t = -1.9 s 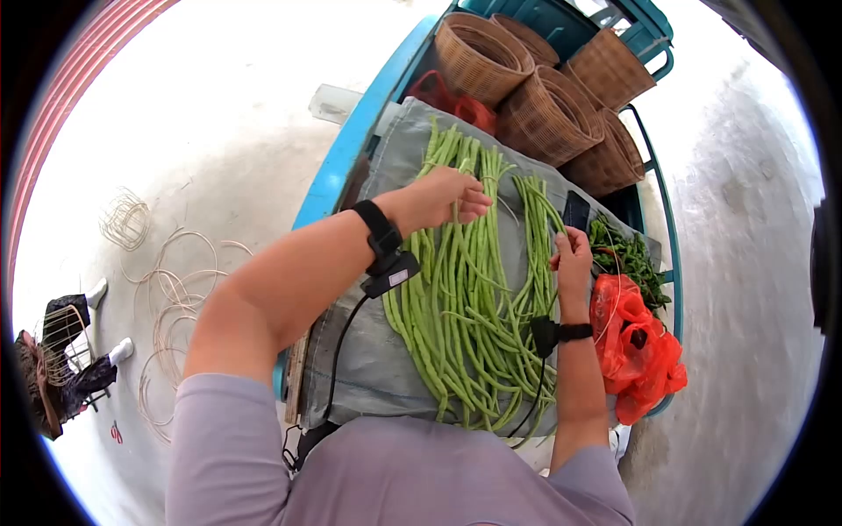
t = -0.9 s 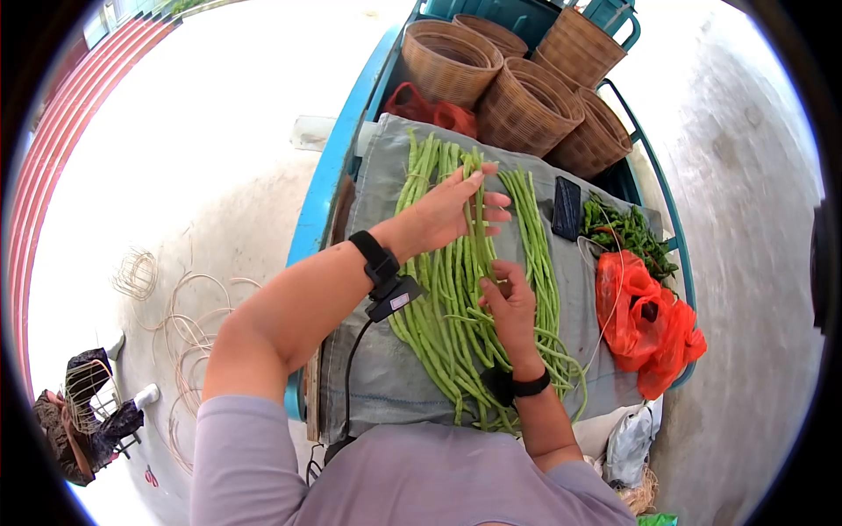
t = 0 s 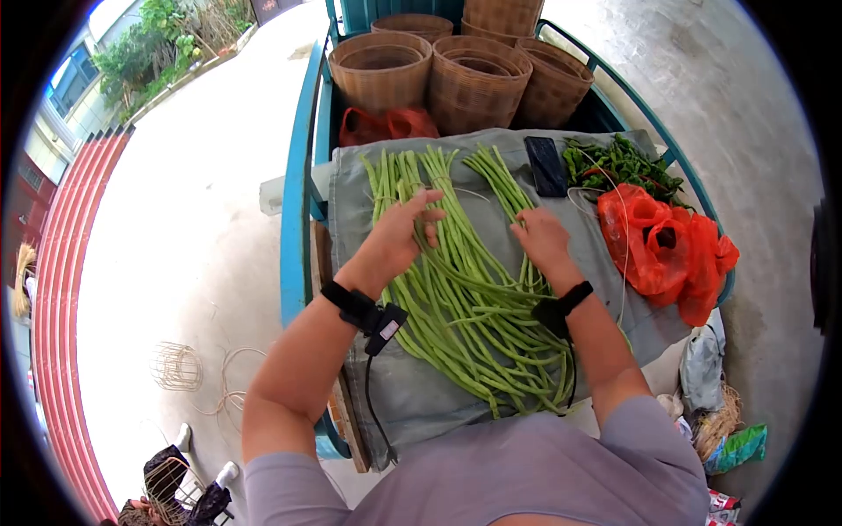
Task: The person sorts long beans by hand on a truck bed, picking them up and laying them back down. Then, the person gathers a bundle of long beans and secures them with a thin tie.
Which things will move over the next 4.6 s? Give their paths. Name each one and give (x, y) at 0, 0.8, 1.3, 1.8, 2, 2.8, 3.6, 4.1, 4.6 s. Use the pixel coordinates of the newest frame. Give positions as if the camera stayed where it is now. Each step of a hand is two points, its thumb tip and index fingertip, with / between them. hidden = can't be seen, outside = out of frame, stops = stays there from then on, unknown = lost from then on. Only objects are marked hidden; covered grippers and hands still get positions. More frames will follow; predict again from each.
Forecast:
bundle of long green beans: (467, 279) (469, 262) (474, 264) (464, 275) (454, 273) (467, 259) (467, 266) (463, 254) (467, 263)
left hand: (422, 193)/(440, 198) (416, 186)/(435, 183) (428, 186)/(445, 180) (411, 188)/(433, 196) (403, 189)/(425, 195) (407, 181)/(428, 182) (412, 180)/(433, 183) (407, 175)/(432, 173) (422, 173)/(438, 186)
right hand: (519, 228)/(522, 221) (503, 292)/(502, 282) (510, 291)/(510, 281) (540, 215)/(548, 208) (523, 213)/(533, 210) (493, 251)/(490, 232) (480, 259)/(477, 242) (488, 267)/(487, 250) (461, 275)/(470, 246)

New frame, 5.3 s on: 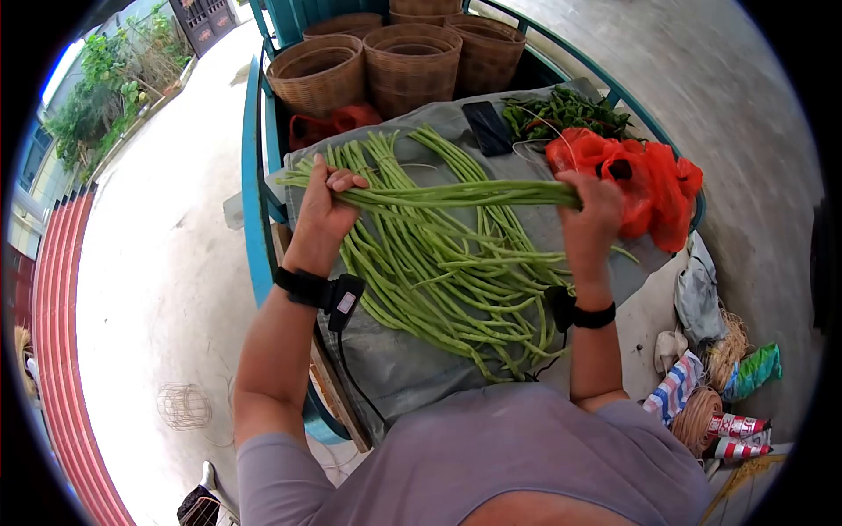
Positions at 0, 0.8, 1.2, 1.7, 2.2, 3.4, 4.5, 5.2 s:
bundle of long green beans: (447, 196) (429, 236) (420, 237) (424, 236) (416, 231) (418, 219) (404, 242) (405, 232)
left hand: (315, 154)/(325, 172) (352, 173)/(361, 190) (356, 175)/(373, 174) (359, 177)/(376, 175) (359, 162)/(381, 153) (323, 157)/(335, 171) (345, 172)/(355, 180) (345, 161)/(362, 165)
right hand: (561, 192)/(568, 178) (465, 160)/(467, 149) (465, 142)/(467, 144) (466, 162)/(474, 164) (431, 172)/(437, 174) (517, 212)/(515, 199) (470, 166)/(481, 161) (408, 205)/(407, 194)

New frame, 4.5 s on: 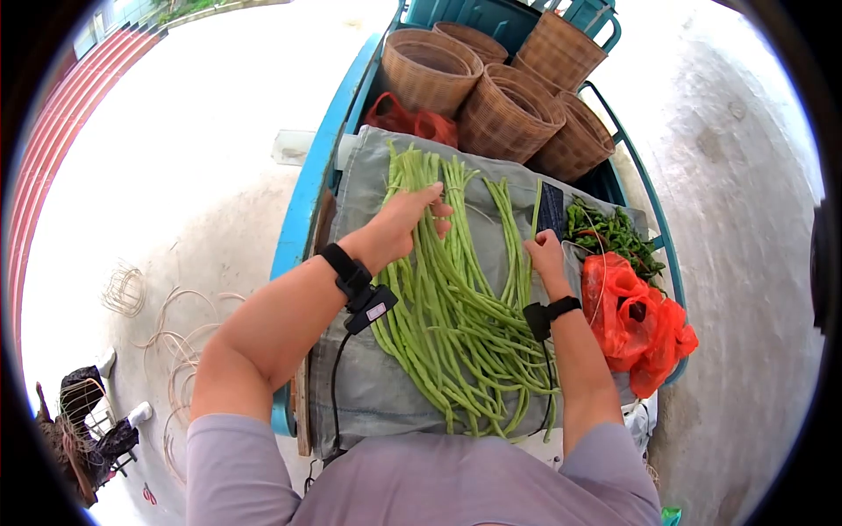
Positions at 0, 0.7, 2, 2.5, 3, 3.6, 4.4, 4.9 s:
bundle of long green beans: (450, 283) (458, 275) (468, 295) (467, 292) (466, 273) (471, 266) stops
left hand: (436, 186)/(438, 199) (448, 178)/(454, 190) (443, 178)/(446, 189) (417, 182)/(422, 190) (441, 181)/(439, 189) (451, 180)/(458, 185) (463, 181)/(472, 190) (465, 179)/(476, 194)
right hand: (525, 241)/(535, 242) (475, 253)/(480, 242) (584, 306)/(591, 295) (589, 336)/(592, 314) (509, 235)/(522, 229) (505, 240)/(510, 227) (497, 243)/(502, 231) (472, 238)/(479, 224)

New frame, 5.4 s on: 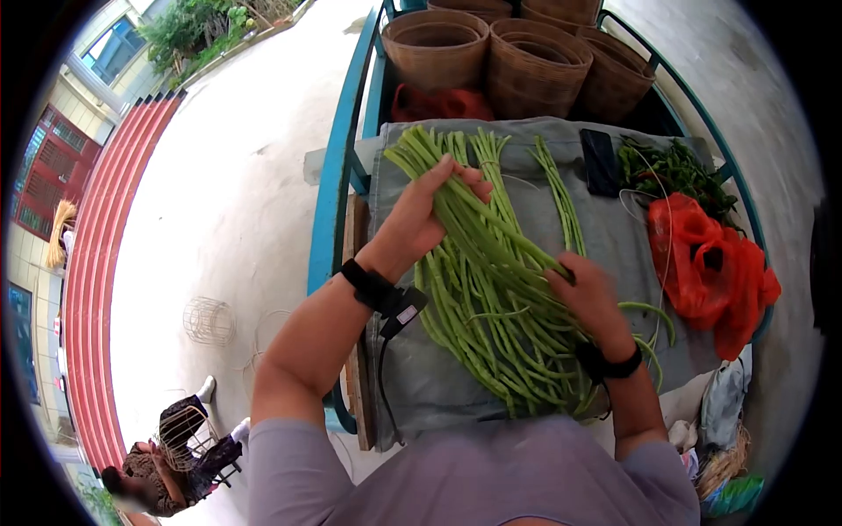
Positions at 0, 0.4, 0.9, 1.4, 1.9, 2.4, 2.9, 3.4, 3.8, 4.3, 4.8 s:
bundle of long green beans: (497, 250) (513, 263) (499, 267) (494, 268) (493, 258) (493, 247) (493, 235) (483, 242) stops
left hand: (445, 158)/(456, 172) (448, 158)/(457, 173) (440, 167)/(446, 181) (443, 169)/(450, 182) (448, 162)/(462, 169) (453, 158)/(472, 160) (460, 164)/(478, 161) (462, 167)/(474, 170) (469, 176)/(469, 176) (458, 172)/(461, 181) (461, 168)/(478, 163)
right hand: (554, 277)/(561, 269) (616, 302)/(622, 298) (574, 217)/(581, 215) (572, 207)/(576, 210) (569, 184)/(571, 187) (513, 227)/(521, 224) (512, 241)/(519, 235) (500, 241)/(513, 239) (485, 249)/(499, 247) (475, 253)/(510, 198) (460, 257)/(469, 241)

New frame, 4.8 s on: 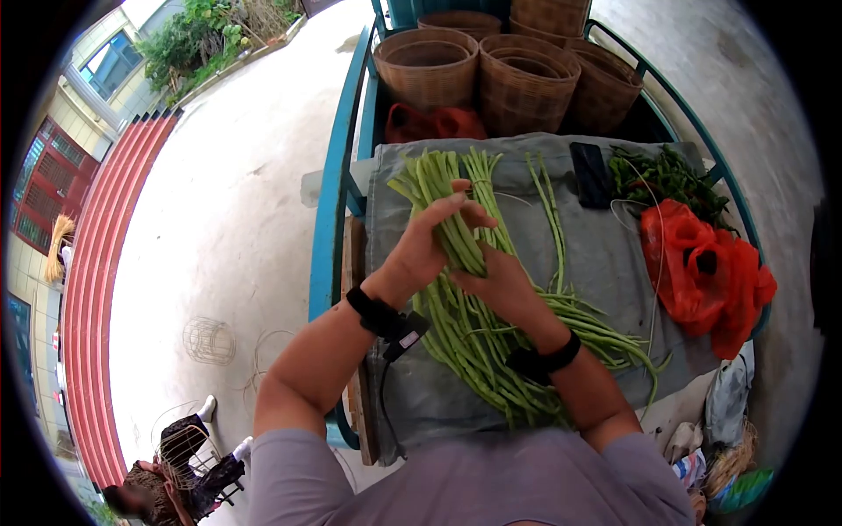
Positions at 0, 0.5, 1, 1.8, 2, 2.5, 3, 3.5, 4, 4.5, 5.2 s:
bundle of long green beans: (471, 260) (470, 262) (492, 284) (486, 280) (482, 276) (470, 277) (500, 275) (502, 284) (486, 284) (480, 289) (473, 290)
thin pale tie: (621, 220) (621, 220) (621, 220) (621, 220) (621, 220) (621, 220) (621, 220) (621, 220) (605, 203) (479, 197) (473, 196)
left hand: (453, 191)/(470, 184) (467, 207)/(471, 200) (465, 195)/(459, 219) (452, 191)/(472, 193) (452, 192)/(476, 191) (453, 195)/(464, 192) (453, 194)/(461, 199) (447, 190)/(443, 206) (457, 199)/(465, 206) (459, 202)/(469, 192) (452, 197)/(456, 198)
right hand: (455, 276)/(464, 260) (451, 269)/(464, 245) (549, 206)/(561, 204) (547, 196)/(551, 180) (502, 230)/(510, 209) (487, 254)/(489, 235) (523, 272)/(519, 254) (602, 294)/(603, 273) (615, 228)/(615, 220) (494, 209)/(490, 201) (497, 198)/(489, 185)

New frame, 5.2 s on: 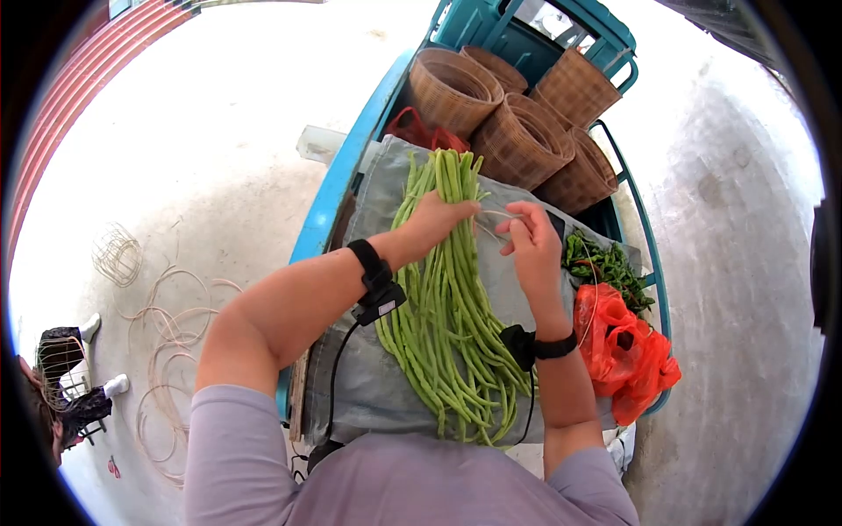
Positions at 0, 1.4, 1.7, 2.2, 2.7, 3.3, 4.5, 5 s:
bundle of long green beans: (460, 289) (466, 280) (463, 277) (477, 285) (477, 278) (470, 281) (470, 282) (475, 290)
thin pale tie: (496, 213) (442, 204) (450, 199) (494, 229) (492, 241) (485, 228) (486, 231) (481, 234)
left hand: (477, 206)/(477, 208) (507, 250)/(501, 258) (502, 247)/(502, 248) (493, 219)/(497, 211) (501, 221)/(500, 215) (487, 205)/(489, 214) (490, 203)/(489, 216) (484, 201)/(482, 209)
right hand: (516, 223)/(512, 210) (461, 185)/(427, 189) (448, 190)/(429, 181) (494, 188)/(483, 188) (502, 218)/(503, 221) (495, 238)/(498, 232) (497, 233)/(486, 223) (494, 242)/(485, 230)

